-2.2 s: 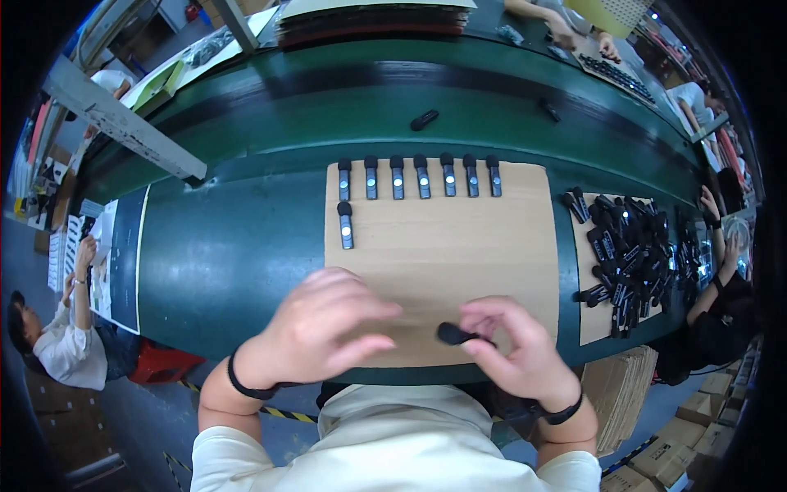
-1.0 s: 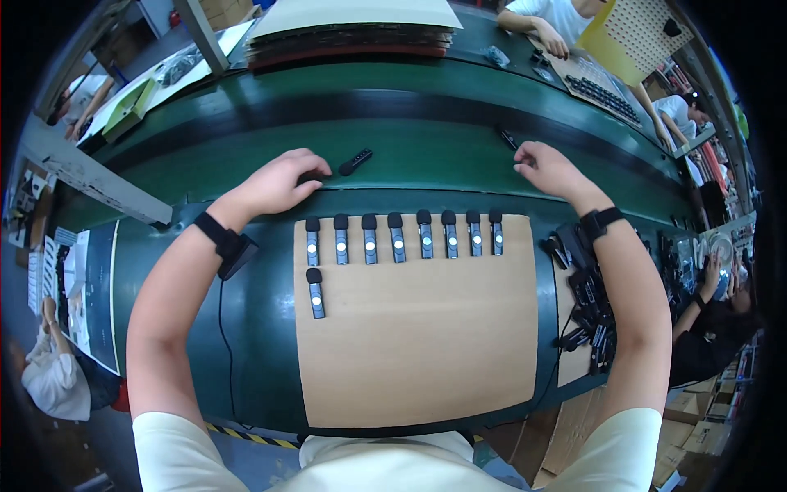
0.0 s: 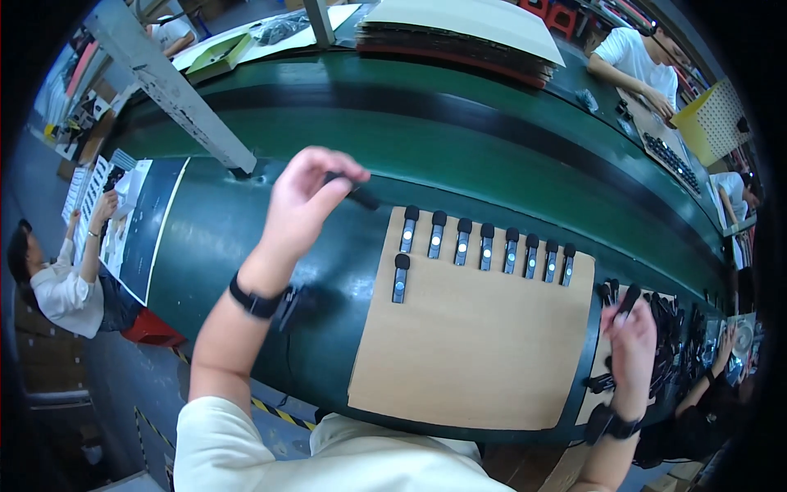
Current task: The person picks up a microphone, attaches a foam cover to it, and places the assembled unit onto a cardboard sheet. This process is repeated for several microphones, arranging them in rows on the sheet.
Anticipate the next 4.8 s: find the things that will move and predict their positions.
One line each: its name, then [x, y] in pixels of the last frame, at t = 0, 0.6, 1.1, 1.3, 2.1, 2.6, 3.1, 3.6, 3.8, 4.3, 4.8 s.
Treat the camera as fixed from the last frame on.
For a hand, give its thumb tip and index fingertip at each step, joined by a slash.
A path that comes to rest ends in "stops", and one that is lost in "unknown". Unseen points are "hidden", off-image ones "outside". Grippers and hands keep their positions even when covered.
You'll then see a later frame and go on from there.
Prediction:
small black microphone with foam cover: [627, 304] [475, 444] [475, 439] [477, 435] [474, 434] [600, 301] [584, 279] [583, 271] stops
small black microphone with foam cover: [352, 191] [408, 414] [414, 419] [417, 413] [417, 416] [362, 345] [363, 299] [372, 336] [382, 379] [437, 418] [448, 415]
left hand: [348, 183]/[342, 170] [435, 431]/[434, 400] [443, 431]/[451, 409] [446, 431]/[451, 407] [441, 423]/[448, 402] [342, 316]/[336, 294] [338, 292]/[331, 272] [335, 333]/[331, 302] [364, 374]/[354, 339] [419, 430]/[415, 398] [427, 422]/[433, 400]
right hand: [616, 315]/[617, 297] [461, 427]/[472, 412] [452, 426]/[467, 410] [452, 425]/[467, 410] [472, 427]/[481, 411] [595, 317]/[598, 295] [581, 304]/[585, 285] [589, 327]/[597, 305] [548, 388]/[556, 365] [455, 431]/[469, 395] [446, 424]/[463, 405]

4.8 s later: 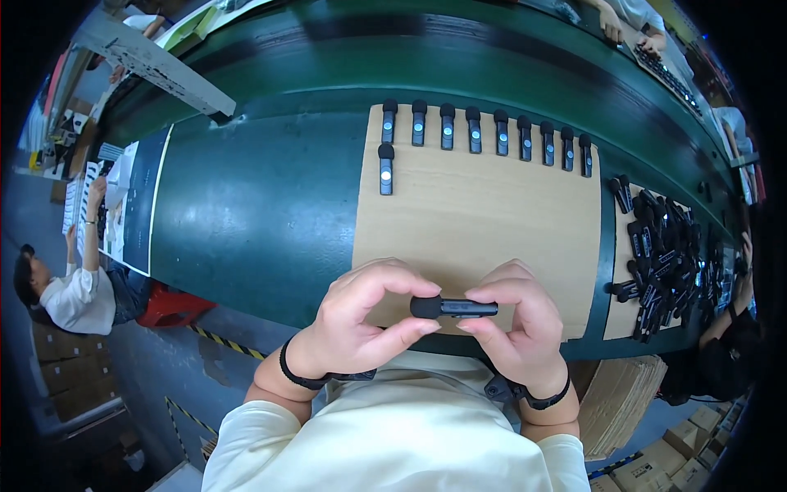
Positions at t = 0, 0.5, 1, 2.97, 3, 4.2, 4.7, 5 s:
small black microphone with foam cover: [454, 307] [453, 306] [454, 307] [447, 279] [446, 273] [414, 168] stops
left hand: [431, 322]/[432, 287] [440, 318]/[446, 286] [441, 317]/[449, 287] [366, 243]/[361, 212] [365, 237]/[360, 206] [386, 205]/[387, 174] [356, 213]/[350, 185] [335, 255]/[323, 229]
right hand: [455, 324]/[470, 294] [454, 319]/[470, 287] [456, 317]/[470, 288] [467, 300]/[468, 275] [466, 293]/[465, 267] [437, 219]/[426, 194] [598, 232]/[605, 215] [623, 211]/[630, 203]

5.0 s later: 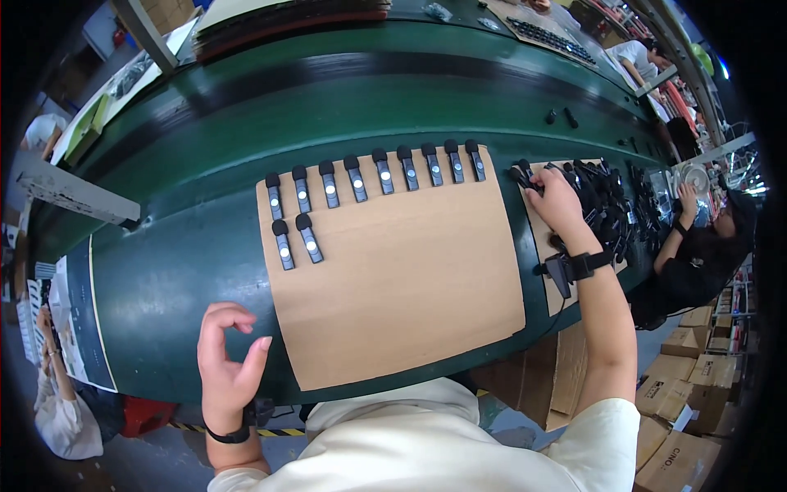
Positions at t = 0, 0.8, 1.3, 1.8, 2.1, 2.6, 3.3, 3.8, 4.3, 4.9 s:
small black microphone with foam cover: [523, 180] [434, 344] [385, 368] [376, 368] [376, 367] [367, 365] [372, 359] [379, 371] [381, 372] [358, 276]
left hand: [265, 339]/[246, 321] [376, 373]/[359, 341] [377, 381]/[363, 360] [370, 379]/[364, 355] [369, 377]/[367, 355] [376, 375]/[367, 349] [370, 373]/[355, 349] [384, 391]/[363, 370] [377, 387]/[359, 371] [267, 312]/[256, 279]
right hand: [531, 191]/[537, 181] [450, 346]/[453, 327] [395, 379]/[394, 351] [390, 372]/[388, 348] [393, 367]/[385, 347] [392, 366]/[384, 347] [402, 363]/[390, 338] [381, 386]/[374, 364] [405, 379]/[375, 358] [388, 299]/[363, 267]

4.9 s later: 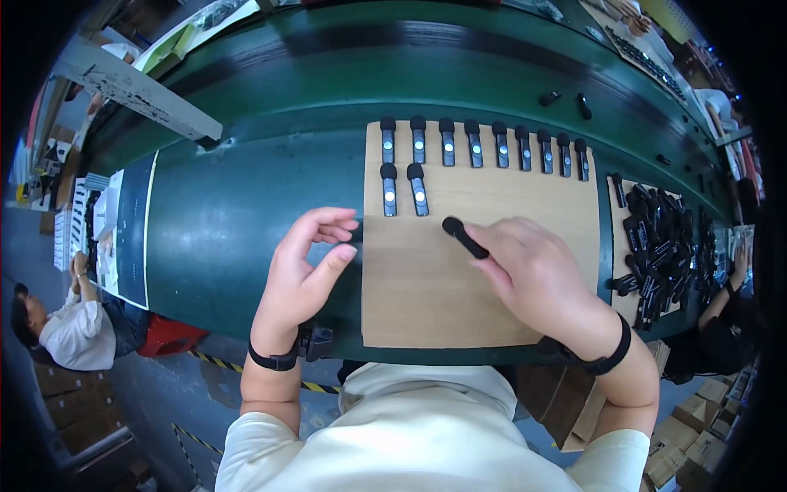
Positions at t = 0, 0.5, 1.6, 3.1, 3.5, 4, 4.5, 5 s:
small black microphone with foam cover: [465, 237] [452, 205] [451, 189] stops
small black microphone with foam cover: [550, 98] [550, 98] [550, 98] [519, 310] [492, 328] [487, 321] [490, 328] [487, 281]
small black microphone with foam cover: [584, 106] [584, 106] [584, 106] [572, 312] [544, 346] [539, 341] [541, 343] [545, 305]
left hand: [356, 253]/[352, 217] [359, 240]/[357, 205] [455, 89]/[447, 88] [483, 316]/[511, 301] [474, 340]/[480, 310] [469, 333]/[478, 306] [466, 330]/[483, 311] [419, 300]/[425, 272]
right hand: [484, 269]/[471, 230] [469, 240]/[457, 205] [585, 112]/[573, 98] [539, 329]/[517, 286] [491, 343]/[503, 315] [490, 332]/[504, 304] [492, 331]/[506, 305] [509, 293]/[508, 274]

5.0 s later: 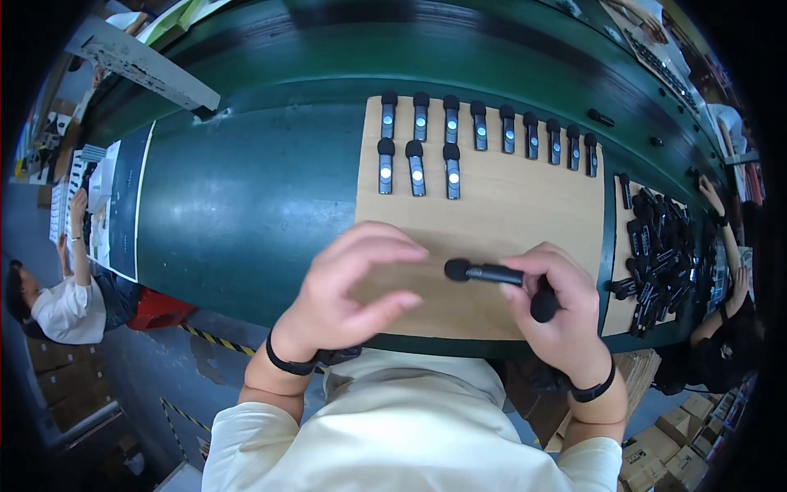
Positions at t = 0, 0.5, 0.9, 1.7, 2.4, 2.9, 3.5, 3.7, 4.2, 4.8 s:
small black microphone with foam cover: [483, 272] [482, 194] [481, 176] stops
small black microphone with foam cover: [544, 303] [496, 236] [500, 218] [445, 289] [454, 298] [480, 263] [508, 194] [509, 179] stops
small black microphone with foam cover: [657, 141] [657, 141] [657, 141] [657, 141] [657, 141] [657, 141] [657, 141] [657, 141] [657, 141] [589, 94]
left hand: [410, 286]/[417, 256] [366, 224]/[360, 182] [370, 234]/[363, 191] [432, 305]/[440, 272] [447, 311]/[460, 281] [425, 289]/[433, 258] [327, 236]/[324, 215] [317, 217]/[315, 199] [328, 101]/[326, 90] [408, 70]/[409, 57]
right hand: [506, 286]/[507, 266] [501, 227]/[498, 208] [503, 224]/[500, 193] [472, 312]/[475, 277] [477, 313]/[483, 287] [497, 285]/[499, 260] [519, 233]/[519, 219] [524, 222]/[522, 205] [627, 166]/[627, 150] [592, 110]/[587, 97]

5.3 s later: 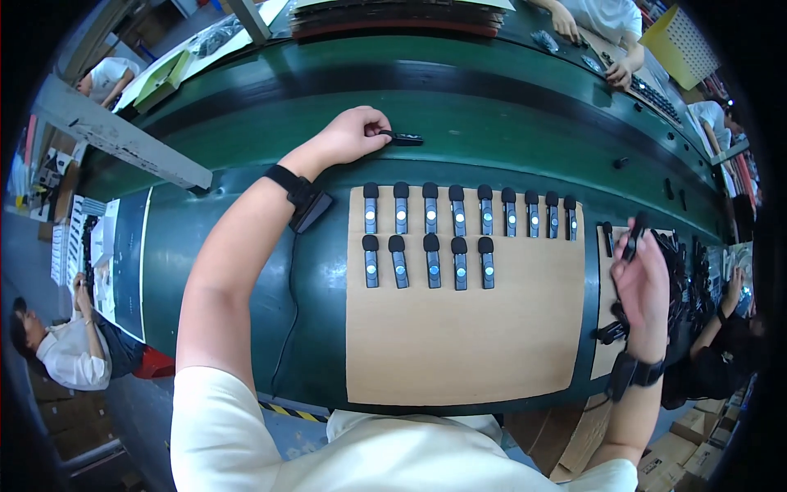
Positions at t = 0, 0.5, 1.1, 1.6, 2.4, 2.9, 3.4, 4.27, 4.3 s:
small black microphone with foam cover: [400, 139] [404, 345] [457, 409] [465, 404] [457, 409] [454, 410] [511, 314] [515, 262] [515, 262]
small black microphone with foam cover: [635, 237] [584, 423] [516, 422] [520, 417] [519, 420] [517, 417] [551, 380] [534, 321] [535, 324]
left hand: [386, 141]/[385, 133] [372, 277]/[372, 261] [422, 395]/[425, 372] [441, 401]/[438, 372] [450, 408]/[451, 384] [453, 408]/[457, 385] [377, 365]/[373, 345] [348, 334]/[344, 321] [349, 335]/[345, 322]
right hand: [639, 239]/[628, 218] [564, 354]/[564, 313] [467, 395]/[476, 374] [472, 389]/[474, 381] [468, 398]/[478, 383] [467, 403]/[476, 383] [524, 327]/[525, 309] [530, 300]/[530, 291] [530, 307]/[530, 296]

